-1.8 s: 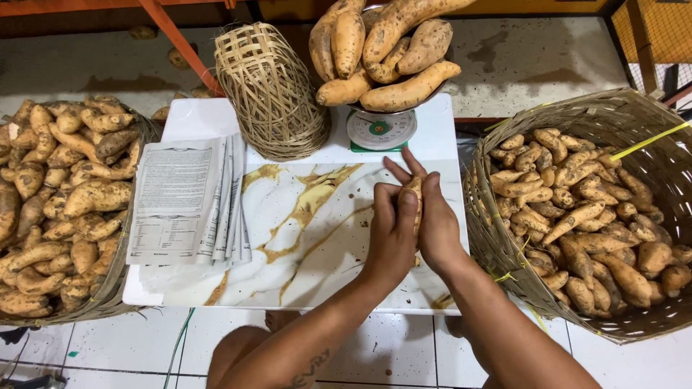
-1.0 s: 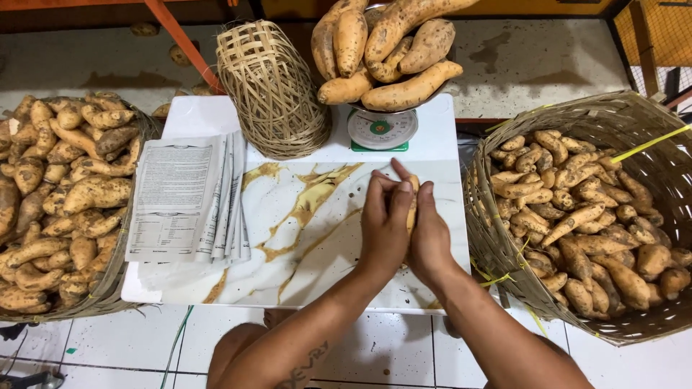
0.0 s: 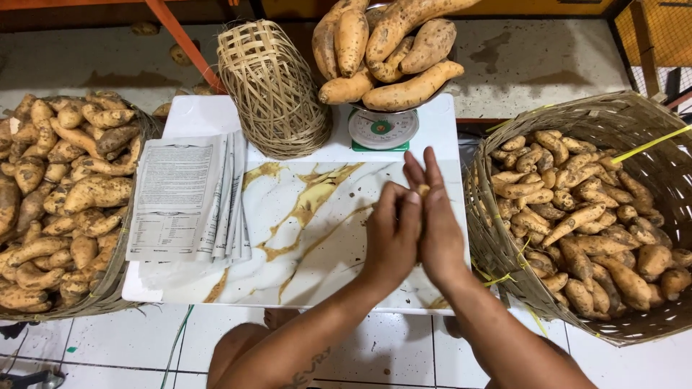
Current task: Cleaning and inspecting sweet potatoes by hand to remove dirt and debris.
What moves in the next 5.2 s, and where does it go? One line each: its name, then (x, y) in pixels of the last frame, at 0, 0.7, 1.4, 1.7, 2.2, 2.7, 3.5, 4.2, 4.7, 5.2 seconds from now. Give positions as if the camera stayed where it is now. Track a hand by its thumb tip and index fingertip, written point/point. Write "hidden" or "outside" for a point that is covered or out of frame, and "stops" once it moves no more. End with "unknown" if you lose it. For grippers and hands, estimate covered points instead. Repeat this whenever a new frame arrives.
small tan sweet potato: (419, 216) (382, 185) (387, 197) (388, 189) (384, 209) (387, 209) (422, 202) (412, 216) (420, 218) (390, 195)
left hand: (414, 193)/(415, 207) (362, 161)/(376, 169) (371, 157)/(380, 137) (397, 169)/(383, 142) (344, 144)/(378, 177) (354, 150)/(383, 187) (417, 183)/(413, 172) (410, 184)/(415, 197) (433, 202)/(429, 205) (384, 173)/(390, 166)
right hand: (441, 188)/(427, 146) (385, 225)/(387, 176) (387, 226)/(394, 195) (400, 218)/(399, 190) (411, 222)/(381, 208) (404, 202)/(388, 224) (439, 179)/(423, 159) (421, 186)/(401, 153) (432, 172)/(406, 150) (393, 222)/(406, 183)

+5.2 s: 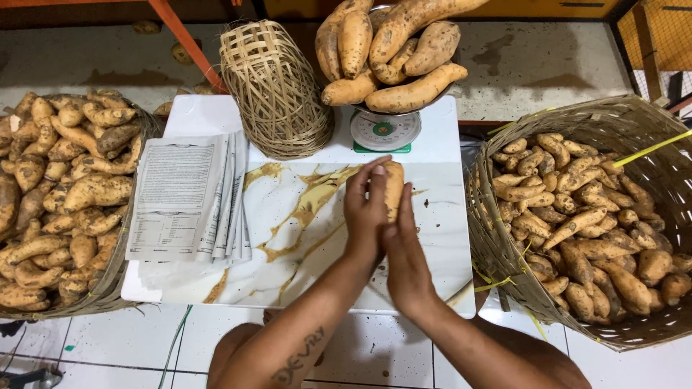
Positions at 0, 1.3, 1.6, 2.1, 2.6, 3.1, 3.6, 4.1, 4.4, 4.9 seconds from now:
small tan sweet potato: (391, 194) (388, 195) (417, 218) (421, 223) (394, 216) (406, 205) (417, 223) (421, 225) (399, 215) (407, 202)
left hand: (386, 172)/(392, 166) (378, 171)/(393, 159) (400, 183)/(414, 180) (400, 174)/(398, 169) (396, 183)/(404, 184) (429, 183)/(413, 172) (416, 182)/(420, 184) (412, 192)/(418, 200) (400, 184)/(406, 192) (407, 175)/(403, 171)
right hand: (395, 221)/(408, 182) (380, 223)/(389, 169) (436, 174)/(420, 137) (443, 177)/(407, 153) (385, 224)/(376, 175) (430, 202)/(410, 178) (392, 223)/(401, 171) (440, 173)/(411, 148) (405, 210)/(400, 163) (442, 184)/(419, 146)

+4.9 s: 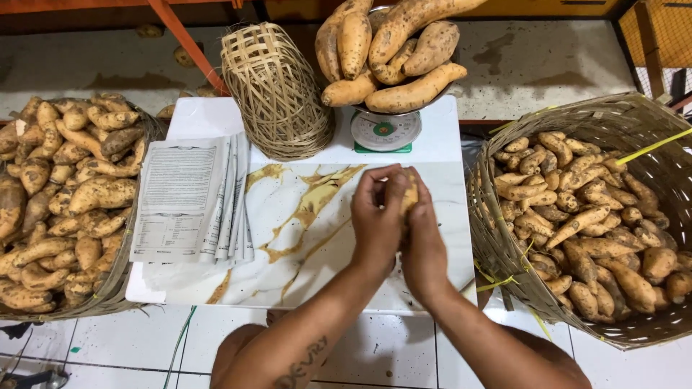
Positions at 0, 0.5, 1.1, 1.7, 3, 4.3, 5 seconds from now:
small tan sweet potato: (407, 202) (382, 199) (399, 200) (391, 194) (370, 220) (409, 191) (395, 224)
left hand: (406, 175)/(403, 171) (364, 165)/(384, 170) (395, 175)/(400, 173) (377, 164)/(364, 142) (352, 150)/(386, 161) (405, 177)/(396, 149) (404, 185)/(422, 182)
right hand: (441, 183)/(418, 146) (368, 237)/(379, 177) (415, 189)/(413, 146) (388, 216)/(400, 172) (377, 233)/(362, 220) (426, 192)/(402, 183) (416, 202)/(390, 238)

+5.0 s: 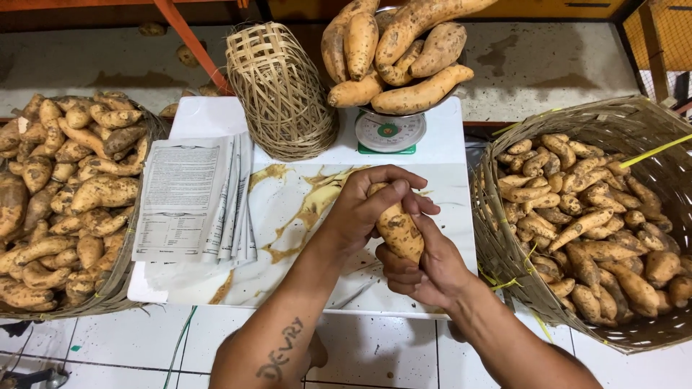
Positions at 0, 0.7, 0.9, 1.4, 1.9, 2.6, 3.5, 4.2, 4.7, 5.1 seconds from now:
small tan sweet potato: (397, 224) (393, 199) (406, 191) (393, 197) (415, 203) (434, 232) (414, 221) (427, 224) (382, 203) (411, 217)
left hand: (407, 185)/(424, 183) (374, 167)/(392, 161) (398, 177)/(384, 157) (383, 169)/(381, 152) (402, 180)/(423, 199) (426, 195)/(448, 231) (403, 182)/(421, 193) (423, 194)/(432, 188) (375, 166)/(385, 177) (386, 180)/(401, 192)
right hand: (417, 202)/(392, 238) (394, 215)/(401, 200) (411, 202)/(411, 171) (394, 213)/(391, 173) (414, 204)/(421, 154) (451, 174)/(430, 199) (416, 189)/(399, 163) (444, 180)/(421, 204) (381, 224)/(385, 172) (428, 195)/(401, 168)

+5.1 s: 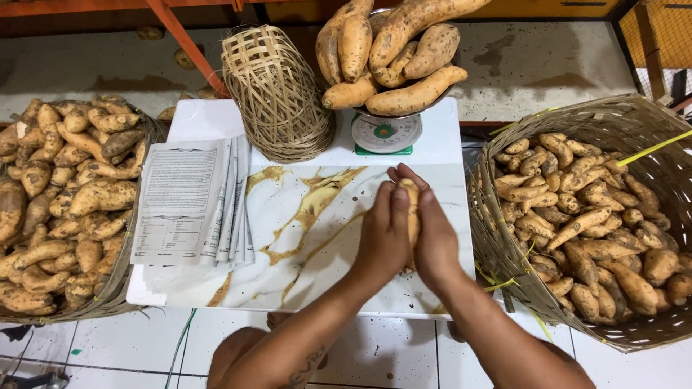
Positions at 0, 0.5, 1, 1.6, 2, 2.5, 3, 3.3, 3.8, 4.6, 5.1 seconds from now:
small tan sweet potato: (409, 216) (412, 230) (384, 197) (386, 200) (413, 215) (390, 197) (425, 225) (402, 204) (403, 208) (409, 202) (411, 208)
left hand: (384, 179)/(399, 191) (402, 188)/(416, 194) (371, 168)/(388, 183) (378, 170)/(383, 176) (405, 184)/(406, 181) (384, 174)/(388, 175) (420, 194)/(424, 192) (389, 178)/(393, 174) (397, 184)/(407, 180) (408, 177)/(405, 170) (402, 180)/(401, 174)
right hand: (426, 194)/(398, 167) (427, 191)/(394, 167) (378, 236)/(381, 183) (392, 232)/(398, 177) (440, 199)/(419, 159) (379, 251)/(380, 189) (464, 181)/(434, 143) (440, 200)/(406, 173) (408, 226)/(397, 173) (458, 190)/(420, 160) (422, 212)/(412, 173)

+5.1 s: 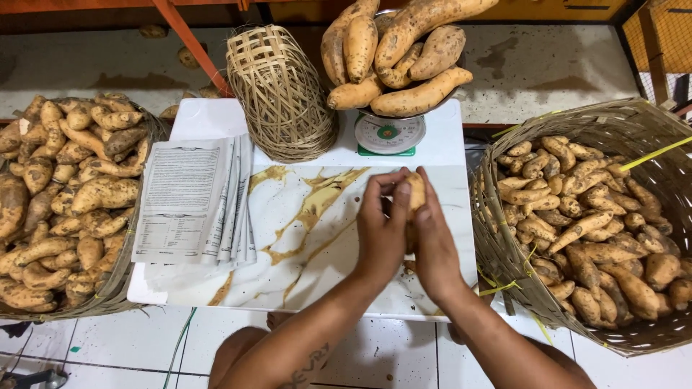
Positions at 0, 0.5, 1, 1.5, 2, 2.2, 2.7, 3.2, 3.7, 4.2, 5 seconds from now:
small tan sweet potato: (413, 209) (391, 196) (397, 185) (395, 217) (381, 221) (388, 207) (386, 203) (392, 199) (386, 218) (396, 196) (392, 198)
left hand: (404, 181)/(403, 175) (378, 166)/(383, 164) (403, 180)/(380, 158) (392, 170)/(394, 157) (341, 155)/(388, 174) (354, 167)/(390, 167) (369, 168)/(365, 152) (401, 183)/(372, 159) (359, 153)/(403, 176) (384, 169)/(395, 151) (373, 176)/(393, 183)
right hand: (425, 214)/(414, 174) (386, 222)/(400, 176) (404, 212)/(408, 167) (412, 220)/(390, 197) (406, 208)/(377, 229) (403, 205)/(390, 194) (386, 230)/(393, 188) (399, 216)/(399, 187) (410, 213)/(374, 234) (422, 196)/(400, 206) (395, 223)/(400, 173)

